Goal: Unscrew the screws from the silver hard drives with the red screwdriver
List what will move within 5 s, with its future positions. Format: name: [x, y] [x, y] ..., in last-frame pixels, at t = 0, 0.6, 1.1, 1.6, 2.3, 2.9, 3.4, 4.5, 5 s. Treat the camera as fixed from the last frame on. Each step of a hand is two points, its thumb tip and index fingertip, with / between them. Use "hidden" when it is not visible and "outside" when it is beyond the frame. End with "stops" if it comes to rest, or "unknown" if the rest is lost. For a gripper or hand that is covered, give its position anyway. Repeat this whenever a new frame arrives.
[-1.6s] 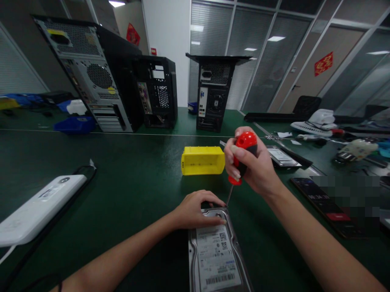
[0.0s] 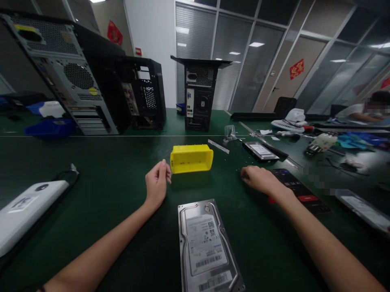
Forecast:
red and black screwdriver: hidden hidden hidden [218, 185] [191, 198] hidden hidden hidden [214, 171]
left hand: [167, 162]/[171, 174] [173, 166]/[176, 169] [177, 169]/[180, 170] [190, 174]/[192, 175] [176, 210]/[183, 189] [173, 214]/[181, 184] [173, 214]/[181, 184] [174, 214]/[179, 178] [175, 211]/[180, 179]
right hand: [245, 179]/[243, 177] [245, 176]/[244, 179] [243, 177]/[242, 179] [205, 192]/[205, 195] [182, 204]/[180, 204] [180, 206]/[180, 206] [180, 206]/[178, 207] [182, 209]/[176, 207] [192, 153]/[184, 144]

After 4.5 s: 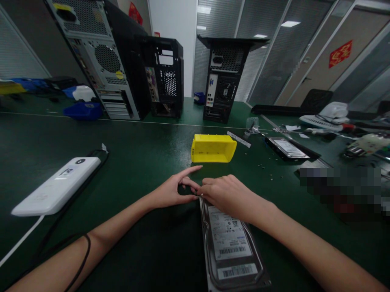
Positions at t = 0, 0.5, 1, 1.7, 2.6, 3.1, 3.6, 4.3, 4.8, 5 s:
red and black screwdriver: hidden [253, 160] [230, 149] [231, 149] [230, 151] [232, 150] [229, 151] [216, 146] [214, 148] [215, 154]
left hand: [197, 200]/[202, 166] [199, 197]/[203, 167] [198, 195]/[197, 161] [197, 197]/[205, 190] [200, 195]/[208, 193] [200, 195]/[209, 194] stops
right hand: [206, 196]/[199, 193] [229, 139]/[219, 129] [234, 112]/[225, 102] [236, 111]/[230, 100] [234, 114]/[228, 101] [237, 111]/[232, 100] [234, 113]/[228, 103] [212, 128]/[221, 121] [233, 122]/[211, 121] [215, 137]/[216, 129]

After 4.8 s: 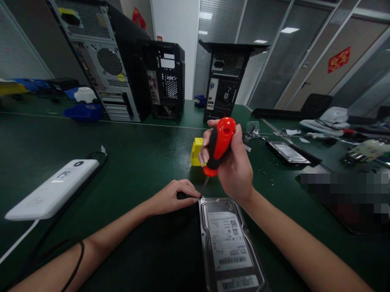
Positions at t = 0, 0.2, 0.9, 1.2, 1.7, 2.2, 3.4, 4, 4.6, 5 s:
red and black screwdriver: [215, 155] [217, 162] [212, 160] [212, 161] [219, 156] [207, 160] [213, 156] [215, 159] stops
right hand: [235, 129]/[213, 127] [216, 145]/[217, 136] [224, 137]/[208, 140] [234, 132]/[199, 129] [203, 146]/[214, 131] [191, 149]/[202, 134] [226, 121]/[204, 126] [217, 133]/[207, 132] [226, 131]/[208, 138] [214, 139]/[209, 137]

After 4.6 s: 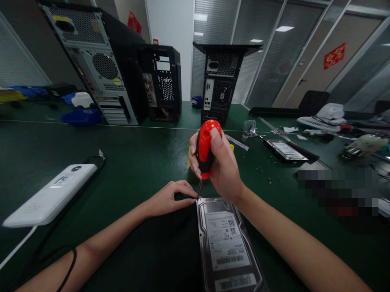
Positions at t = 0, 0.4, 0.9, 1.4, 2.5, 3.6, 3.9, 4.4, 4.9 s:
red and black screwdriver: [205, 159] [205, 159] [204, 159] [205, 162] [205, 157] [204, 159] [201, 158] [201, 157] [198, 165]
right hand: [213, 131]/[199, 139] [202, 140]/[201, 137] [199, 144]/[196, 139] [208, 142]/[196, 141] [200, 141]/[200, 133] [197, 145]/[199, 134] [211, 134]/[191, 140] [210, 130]/[182, 137] [192, 151]/[188, 146]

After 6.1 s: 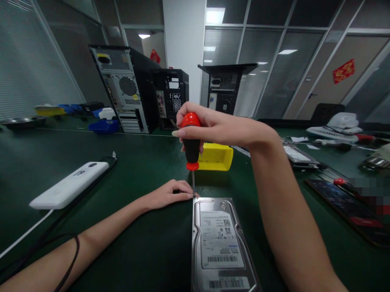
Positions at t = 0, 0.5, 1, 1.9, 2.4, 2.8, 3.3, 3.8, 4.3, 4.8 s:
right hand: [180, 139]/[179, 127] [179, 142]/[182, 130] [203, 132]/[191, 116] [184, 143]/[177, 118] [188, 141]/[187, 127] [198, 145]/[190, 124] [189, 136]/[185, 125] [203, 132]/[182, 127] [193, 136]/[185, 129] [195, 139]/[177, 124]

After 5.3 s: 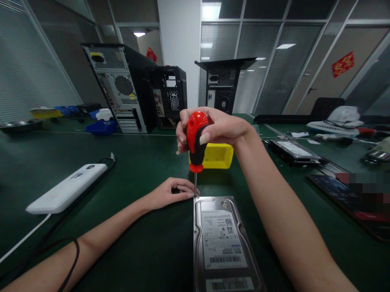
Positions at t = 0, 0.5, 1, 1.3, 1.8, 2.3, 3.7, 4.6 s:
right hand: [201, 142]/[185, 129] [182, 132]/[169, 119] [196, 144]/[179, 113] [191, 134]/[183, 115] [186, 140]/[175, 121] [192, 138]/[176, 115] [191, 138]/[175, 117] [189, 138]/[174, 119]

